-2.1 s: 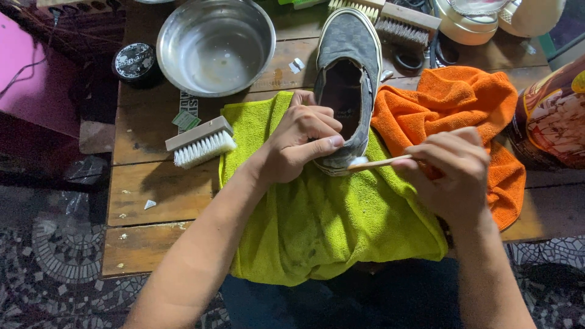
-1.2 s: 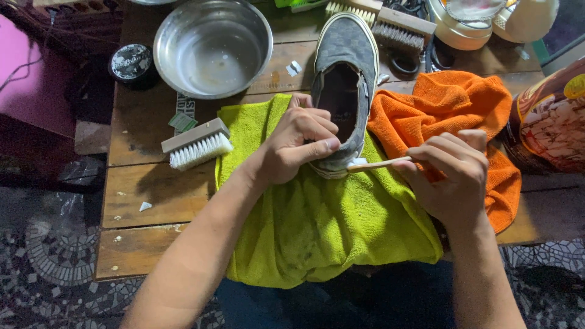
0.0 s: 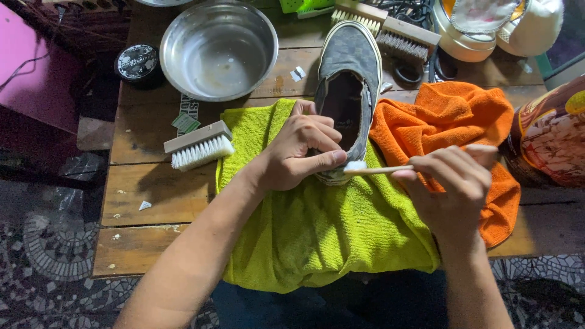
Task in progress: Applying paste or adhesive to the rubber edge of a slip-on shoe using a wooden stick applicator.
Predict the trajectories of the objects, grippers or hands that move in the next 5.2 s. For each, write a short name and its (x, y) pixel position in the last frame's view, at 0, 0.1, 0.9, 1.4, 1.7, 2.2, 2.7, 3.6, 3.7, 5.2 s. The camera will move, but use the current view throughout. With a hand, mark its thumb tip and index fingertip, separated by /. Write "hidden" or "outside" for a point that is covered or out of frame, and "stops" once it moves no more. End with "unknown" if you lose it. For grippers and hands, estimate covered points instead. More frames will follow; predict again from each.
gray slip-on shoe: (348, 101) (350, 100) (349, 99) (349, 100) (348, 102) (350, 100) (345, 98) (345, 99) (344, 100) (336, 98)
wooden toothbrush: (399, 169) (382, 177) (383, 174) (388, 171) (397, 165) (400, 153) (392, 148) (367, 179) (373, 179) (382, 169)
left hand: (348, 155)/(313, 165) (347, 155)/(317, 170) (353, 155)/(320, 173) (347, 153)/(317, 172) (343, 155)/(315, 171) (329, 155)/(313, 169) (313, 157)/(331, 167) (328, 156)/(331, 167) (331, 155)/(318, 168) (296, 155)/(326, 157)
right hand: (388, 172)/(405, 177) (373, 175)/(392, 178) (377, 173)/(391, 174) (380, 171)/(391, 170) (387, 167)/(392, 168) (392, 154)/(393, 161) (388, 152)/(390, 163) (378, 199)/(368, 202) (377, 199)/(366, 205) (378, 176)/(378, 189)

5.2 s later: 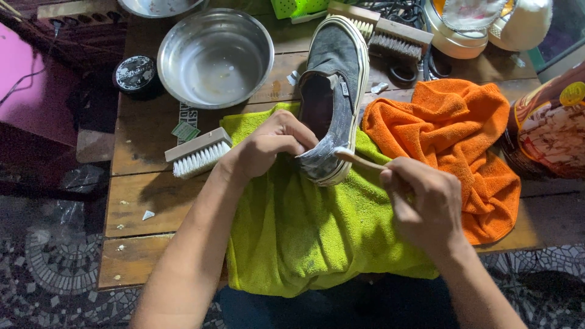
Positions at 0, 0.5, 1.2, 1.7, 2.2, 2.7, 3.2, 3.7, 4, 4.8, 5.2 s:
gray slip-on shoe: (334, 101) (332, 98) (332, 98) (331, 96) (330, 89) (331, 90) (331, 91) (336, 95) (339, 92) (341, 93) (344, 95)
wooden toothbrush: (381, 168) (381, 162) (380, 160) (363, 157) (368, 114) (370, 135) (378, 100) (367, 139) (376, 127) (378, 131) (384, 114)
left hand: (296, 158)/(326, 159) (305, 156)/(335, 150) (303, 158)/(336, 152) (296, 156)/(323, 156) (302, 151)/(327, 152) (300, 151)/(331, 148) (303, 151)/(332, 149) (311, 151)/(333, 146) (314, 146)/(332, 150) (322, 145)/(348, 146) (320, 146)/(346, 146)
right hand: (378, 176)/(378, 188) (385, 165)/(379, 182) (378, 161)/(371, 182) (354, 161)/(385, 158) (360, 124)/(382, 121) (368, 132)/(383, 125) (362, 111)/(382, 111) (361, 140)/(381, 131) (374, 134)/(386, 125) (374, 134)/(391, 129) (375, 123)/(394, 117)

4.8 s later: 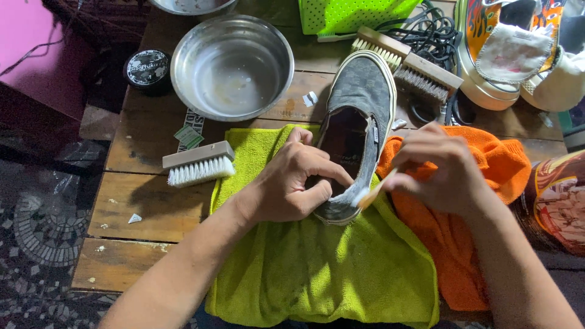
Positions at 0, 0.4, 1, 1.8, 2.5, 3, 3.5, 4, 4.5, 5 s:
wooden toothbrush: (388, 178) (398, 160) (399, 175) (423, 127) (417, 141) (419, 127) (437, 115) (419, 127) (417, 155) (435, 122)
left hand: (327, 186)/(355, 191) (325, 186)/(353, 190) (328, 189)/(355, 193) (337, 189)/(364, 182) (338, 186)/(369, 169) (340, 188)/(375, 168) (336, 189)/(375, 168) (323, 187)/(367, 167) (318, 193)/(366, 166) (323, 185)/(368, 163)
right hand: (384, 182)/(403, 177) (387, 169)/(408, 164) (389, 172)/(406, 172) (407, 130)/(427, 143) (407, 132)/(416, 144) (406, 124)/(418, 133) (418, 115)/(431, 124) (407, 131)/(419, 143) (414, 136)/(421, 155) (414, 121)/(427, 136)

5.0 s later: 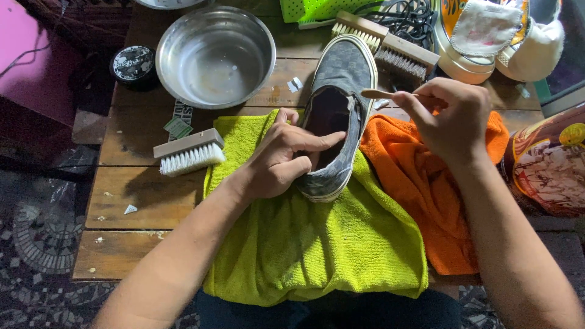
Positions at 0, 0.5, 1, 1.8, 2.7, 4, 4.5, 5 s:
gray slip-on shoe: (337, 117) (338, 118) (338, 118) (336, 122) (328, 125) stops
wooden toothbrush: (411, 98) (413, 104) (414, 98) (370, 180) (380, 194) (389, 191) (383, 196) (397, 187)
left hand: (307, 163)/(349, 139) (307, 163)/(348, 139) (306, 163)/(347, 139) (312, 160)/(349, 143) (333, 168)/(356, 143) (330, 166)/(356, 144) (332, 166)/(355, 142) (325, 167)/(353, 143)
right hand: (391, 98)/(405, 112) (393, 101)/(411, 114) (392, 99)/(412, 115) (348, 187)/(383, 180) (352, 191)/(384, 197) (374, 181)/(389, 192) (362, 192)/(385, 197) (376, 182)/(402, 186)

